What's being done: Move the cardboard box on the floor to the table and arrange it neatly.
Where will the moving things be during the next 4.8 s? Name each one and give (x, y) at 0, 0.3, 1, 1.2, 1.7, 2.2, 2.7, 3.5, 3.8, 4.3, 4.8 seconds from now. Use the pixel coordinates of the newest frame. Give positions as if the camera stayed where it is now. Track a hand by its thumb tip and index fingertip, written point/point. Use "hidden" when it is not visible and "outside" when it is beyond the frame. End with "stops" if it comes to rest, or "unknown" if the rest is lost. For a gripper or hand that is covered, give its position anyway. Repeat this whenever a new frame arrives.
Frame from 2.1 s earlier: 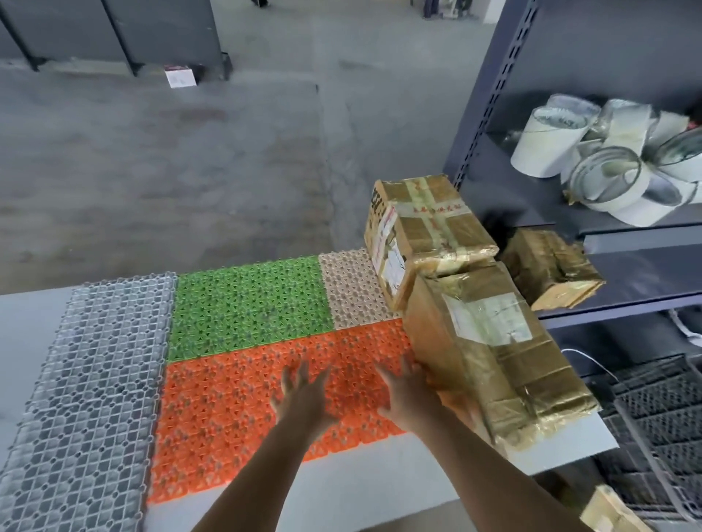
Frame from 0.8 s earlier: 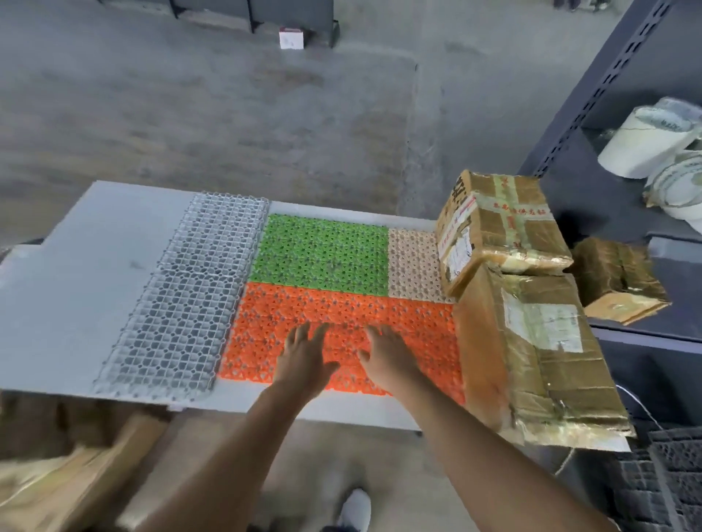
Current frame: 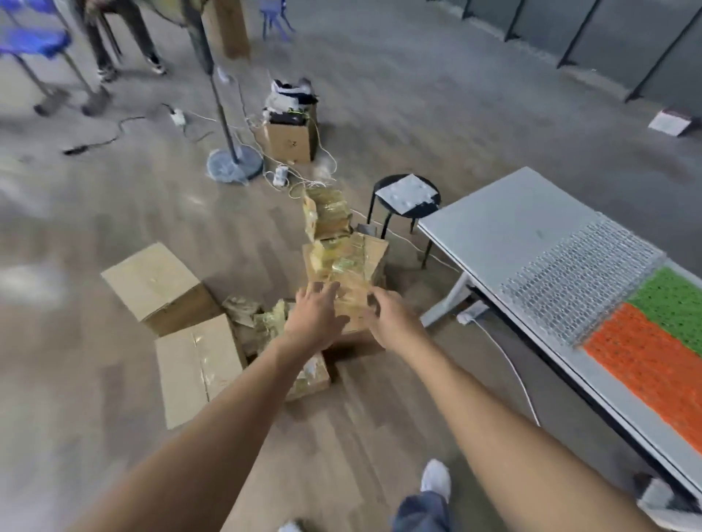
cardboard box marked 18: (200, 367) (200, 367) (200, 367) (201, 367) (194, 315) (305, 209) (612, 174) outside outside outside outside
left hand: (348, 315)/(337, 278) (236, 314)/(224, 290) (170, 349)/(151, 353) (173, 367)/(164, 376) (172, 311)/(164, 306) (285, 187)/(283, 171) (588, 147)/(616, 114) outside outside outside outside
right hand: (365, 307)/(369, 286) (265, 297)/(270, 280) (223, 318)/(231, 313) (223, 330)/(234, 319) (225, 280)/(246, 263) (378, 187)/(411, 176) outside outside outside outside outside

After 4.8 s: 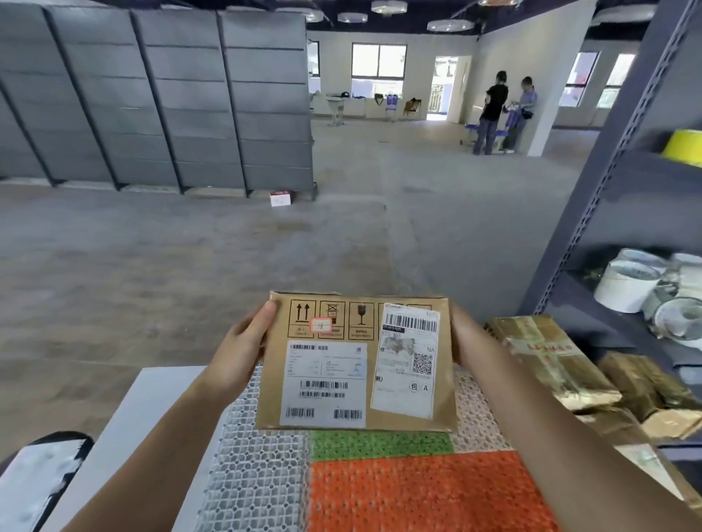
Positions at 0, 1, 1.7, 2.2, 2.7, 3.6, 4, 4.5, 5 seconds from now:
cardboard box marked 18: (358, 362) (351, 367) (357, 355) (295, 371) (290, 373) (289, 380) stops
left hand: (279, 300)/(299, 311) (281, 308)/(291, 310) (299, 375)/(305, 359) (212, 387)/(225, 372) (204, 388)/(218, 371) outside outside unknown
right hand: (426, 303)/(417, 322) (365, 385)/(374, 389) (410, 349)/(424, 354) (344, 370)/(362, 377) (342, 374)/(354, 388) outside/(159, 509) outside unknown

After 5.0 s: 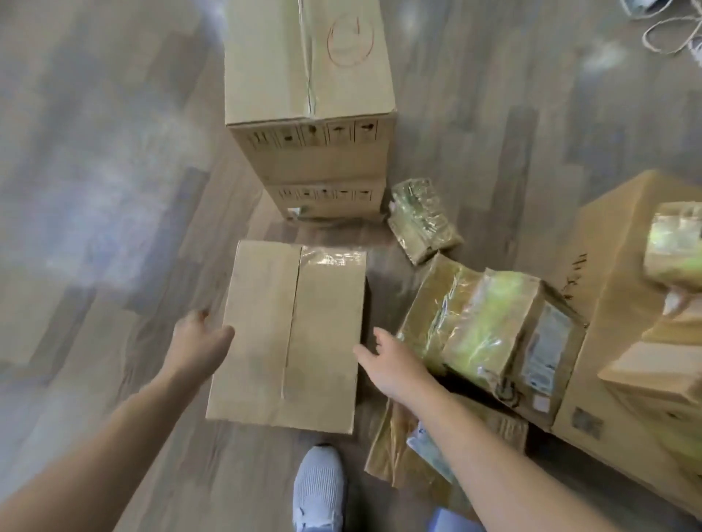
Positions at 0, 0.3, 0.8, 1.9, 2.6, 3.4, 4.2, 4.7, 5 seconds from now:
plain-topped cardboard box: (291, 335) (294, 343) (197, 340) hidden hidden hidden hidden hidden hidden
left hand: (227, 332)/(209, 314) (244, 335)/(245, 334) outside unknown
right hand: (354, 343)/(375, 325) (338, 348)/(347, 337) (551, 267)/(485, 323) unknown

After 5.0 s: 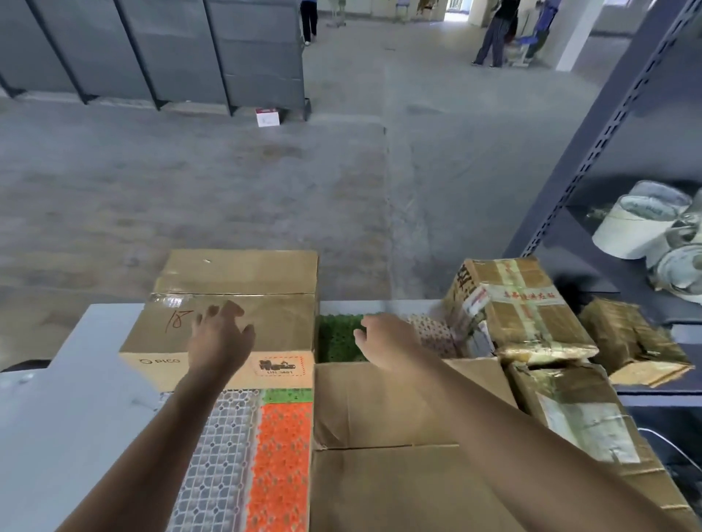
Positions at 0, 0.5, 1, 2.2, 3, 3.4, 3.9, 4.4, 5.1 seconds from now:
cardboard box marked 18: (230, 316) (251, 303) (370, 302) (394, 305) stops
plain-topped cardboard box: (411, 450) (411, 450) (411, 450) (428, 470) (450, 438) stops
left hand: (246, 329)/(237, 315) (188, 306)/(178, 309) (310, 311)/(310, 311) (343, 364)/(333, 364) (248, 497)/(221, 482) outside unknown
right hand: (357, 325)/(368, 332) (300, 300)/(317, 303) (435, 298)/(449, 296) (475, 366)/(478, 350) (335, 434)/(330, 394) outside unknown

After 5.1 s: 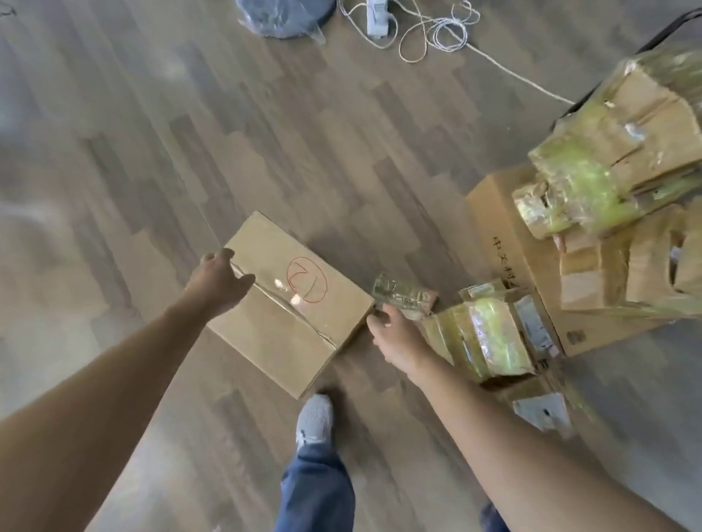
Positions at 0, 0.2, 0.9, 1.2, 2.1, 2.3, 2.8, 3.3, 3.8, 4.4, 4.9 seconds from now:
cardboard box marked with circled 12: (291, 304) (283, 304) (561, 366) outside hidden hidden hidden outside outside outside outside
left hand: (251, 277)/(228, 256) (238, 263)/(222, 261) (537, 313)/(574, 292) unknown
right hand: (368, 315)/(379, 310) (343, 323)/(341, 344) outside/(701, 454) outside unknown

